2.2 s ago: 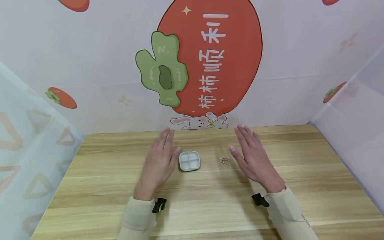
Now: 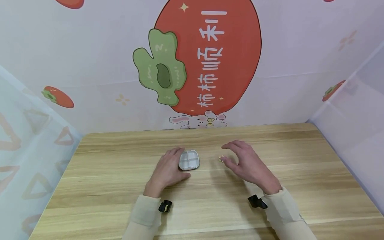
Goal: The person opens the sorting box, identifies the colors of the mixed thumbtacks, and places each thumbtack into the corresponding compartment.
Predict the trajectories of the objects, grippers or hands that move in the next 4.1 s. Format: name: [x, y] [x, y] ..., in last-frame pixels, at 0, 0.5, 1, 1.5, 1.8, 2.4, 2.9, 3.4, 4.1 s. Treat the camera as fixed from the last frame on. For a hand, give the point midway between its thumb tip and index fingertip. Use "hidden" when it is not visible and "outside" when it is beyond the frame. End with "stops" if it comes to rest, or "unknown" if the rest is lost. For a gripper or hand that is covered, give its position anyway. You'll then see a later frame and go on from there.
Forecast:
right hand: [219, 155] [219, 156] [215, 159] [210, 163] [204, 163] [196, 165] [194, 166] [194, 166] [195, 162]

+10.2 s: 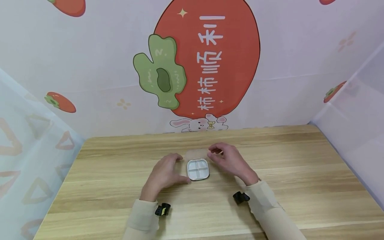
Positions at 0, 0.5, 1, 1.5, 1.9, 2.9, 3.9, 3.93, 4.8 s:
left hand: [183, 170] [188, 174] [192, 173] [191, 170] [188, 167] stops

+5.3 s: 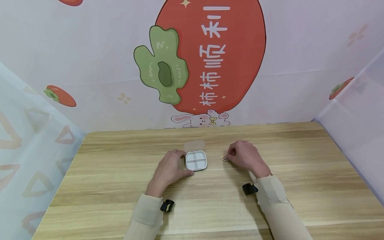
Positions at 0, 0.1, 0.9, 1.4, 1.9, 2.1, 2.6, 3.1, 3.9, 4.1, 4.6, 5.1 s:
blue thumbtack: hidden hidden hidden [224, 152] [221, 147] [222, 146] [225, 143] stops
right hand: [226, 157] [226, 157] [226, 158] [222, 153] [220, 148] [221, 146] [224, 144] stops

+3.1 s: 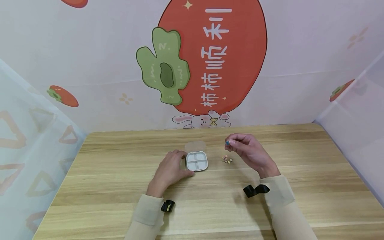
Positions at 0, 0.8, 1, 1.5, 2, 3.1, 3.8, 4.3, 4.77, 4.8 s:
blue thumbtack: [228, 143] [228, 144] [228, 144] [227, 144] [228, 144] [219, 147] [209, 154] [207, 155] [203, 157] [203, 157]
right hand: [227, 145] [227, 145] [226, 145] [226, 145] [226, 147] [219, 147] [208, 154] [205, 156] [202, 158] [201, 158]

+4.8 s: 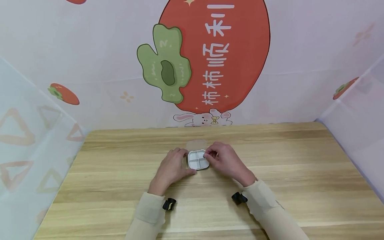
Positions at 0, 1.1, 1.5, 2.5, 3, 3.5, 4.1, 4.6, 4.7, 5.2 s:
blue thumbtack: [204, 156] hidden hidden hidden hidden [192, 158] stops
right hand: [202, 157] [189, 156] [188, 155] [188, 157] [188, 158] [190, 157] [206, 154] [213, 153] stops

